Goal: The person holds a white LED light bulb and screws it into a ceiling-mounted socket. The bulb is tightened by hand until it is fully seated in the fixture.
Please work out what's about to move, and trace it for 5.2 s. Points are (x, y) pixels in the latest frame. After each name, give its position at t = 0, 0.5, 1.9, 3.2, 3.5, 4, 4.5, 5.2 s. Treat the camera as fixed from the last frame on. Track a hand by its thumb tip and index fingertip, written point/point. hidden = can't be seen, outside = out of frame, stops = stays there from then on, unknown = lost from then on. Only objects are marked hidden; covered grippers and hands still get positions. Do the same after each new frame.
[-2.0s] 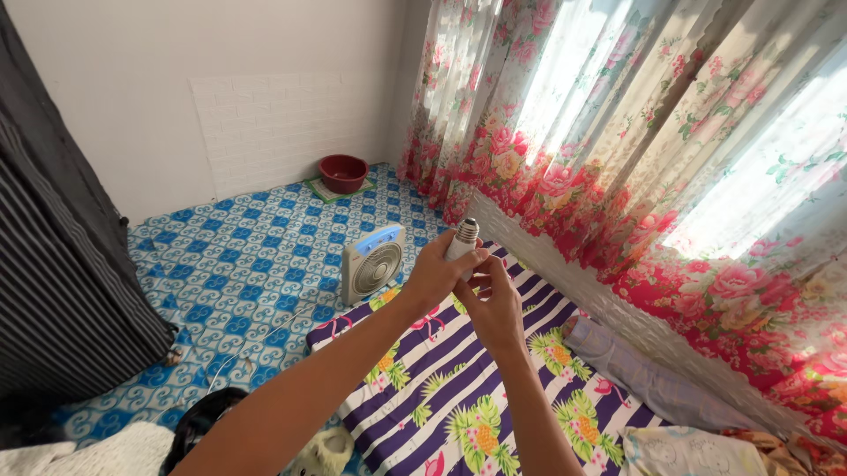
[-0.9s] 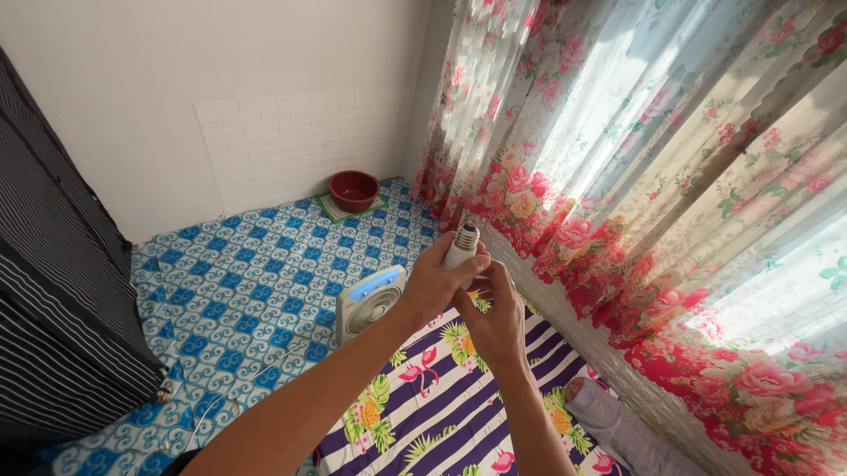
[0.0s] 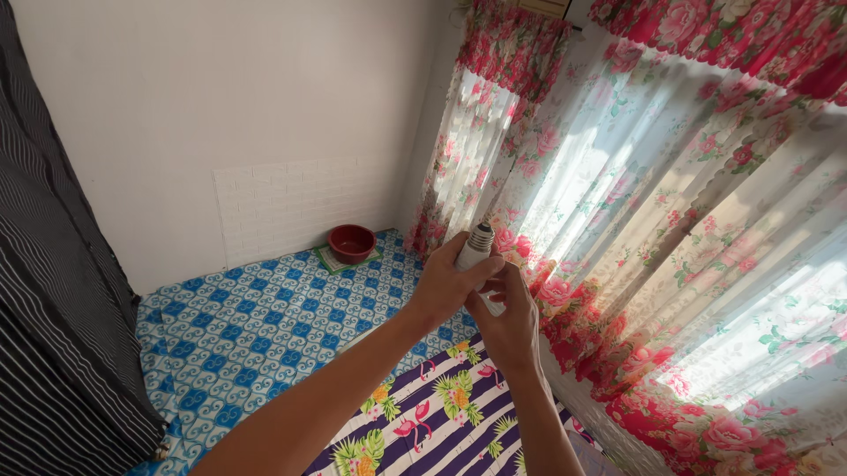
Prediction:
white LED light bulb: (471, 255) (501, 221) (577, 72) outside outside outside outside outside
left hand: (496, 264)/(491, 256) (529, 228)/(524, 222) (620, 56)/(612, 66) outside outside outside outside outside
right hand: (467, 293)/(488, 262) (491, 260)/(512, 235) (539, 132)/(604, 83) (579, 27)/outside (584, 5)/outside outside outside outside

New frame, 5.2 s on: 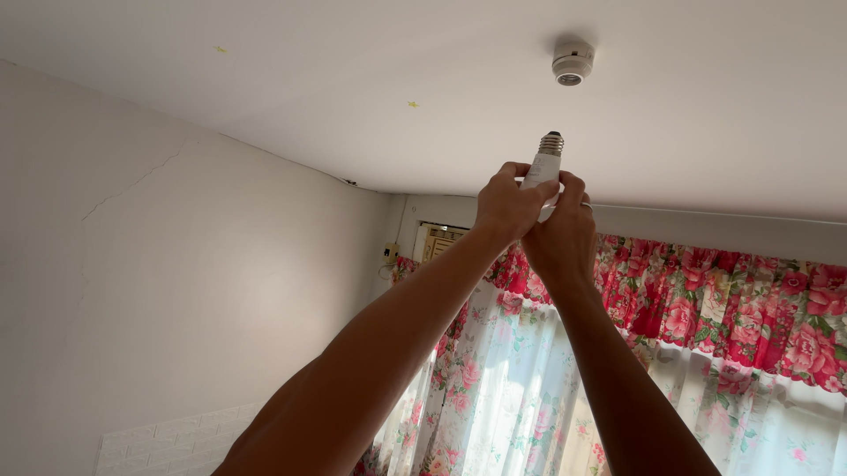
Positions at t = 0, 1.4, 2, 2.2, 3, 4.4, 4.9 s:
white LED light bulb: (544, 169) (561, 126) (562, 113) (564, 112) (565, 126) (561, 115) (560, 105)
left hand: (553, 186)/(530, 174) (537, 147)/(543, 103) (530, 137)/(545, 73) (508, 129)/(541, 73) (479, 78)/(524, 19) (481, 65)/(483, 48) (517, 77)/(545, 4)
right hand: (520, 206)/(564, 175) (541, 148)/(582, 128) (536, 137)/(581, 116) (538, 137)/(582, 115) (538, 150)/(583, 128) (536, 134)/(582, 123) (538, 125)/(579, 114)

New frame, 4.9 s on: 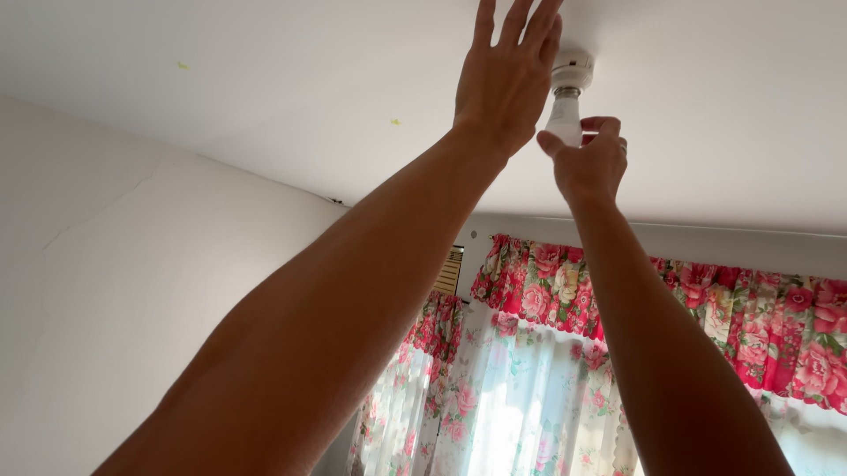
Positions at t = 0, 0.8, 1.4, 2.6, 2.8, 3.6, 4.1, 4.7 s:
left hand: (520, 89)/(550, 12) (540, 152)/(535, 119) (544, 150)/(532, 123) (543, 161)/(534, 130) (546, 159)/(539, 129) (544, 162)/(537, 130) (546, 163)/(540, 129) (541, 169)/(539, 128)
right hand: (542, 140)/(585, 128) (539, 136)/(577, 128) (539, 133)/(583, 125) (549, 132)/(579, 131) (551, 132)/(579, 130) stops

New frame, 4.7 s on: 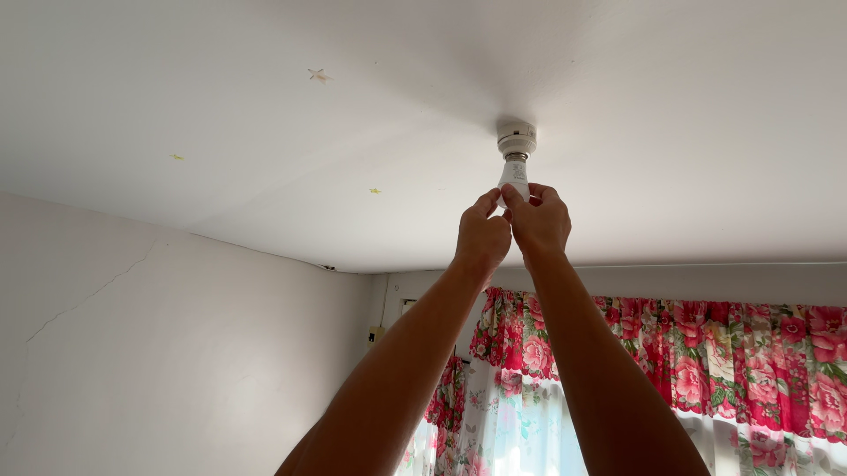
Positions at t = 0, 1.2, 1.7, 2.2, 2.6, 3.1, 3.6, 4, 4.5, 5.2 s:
right hand: (507, 188)/(526, 192) (519, 187)/(532, 191) (516, 189)/(531, 192) (511, 195)/(535, 191) (515, 193)/(534, 191) (516, 195)/(534, 192) (504, 207)/(537, 182) (508, 203)/(534, 182) stops

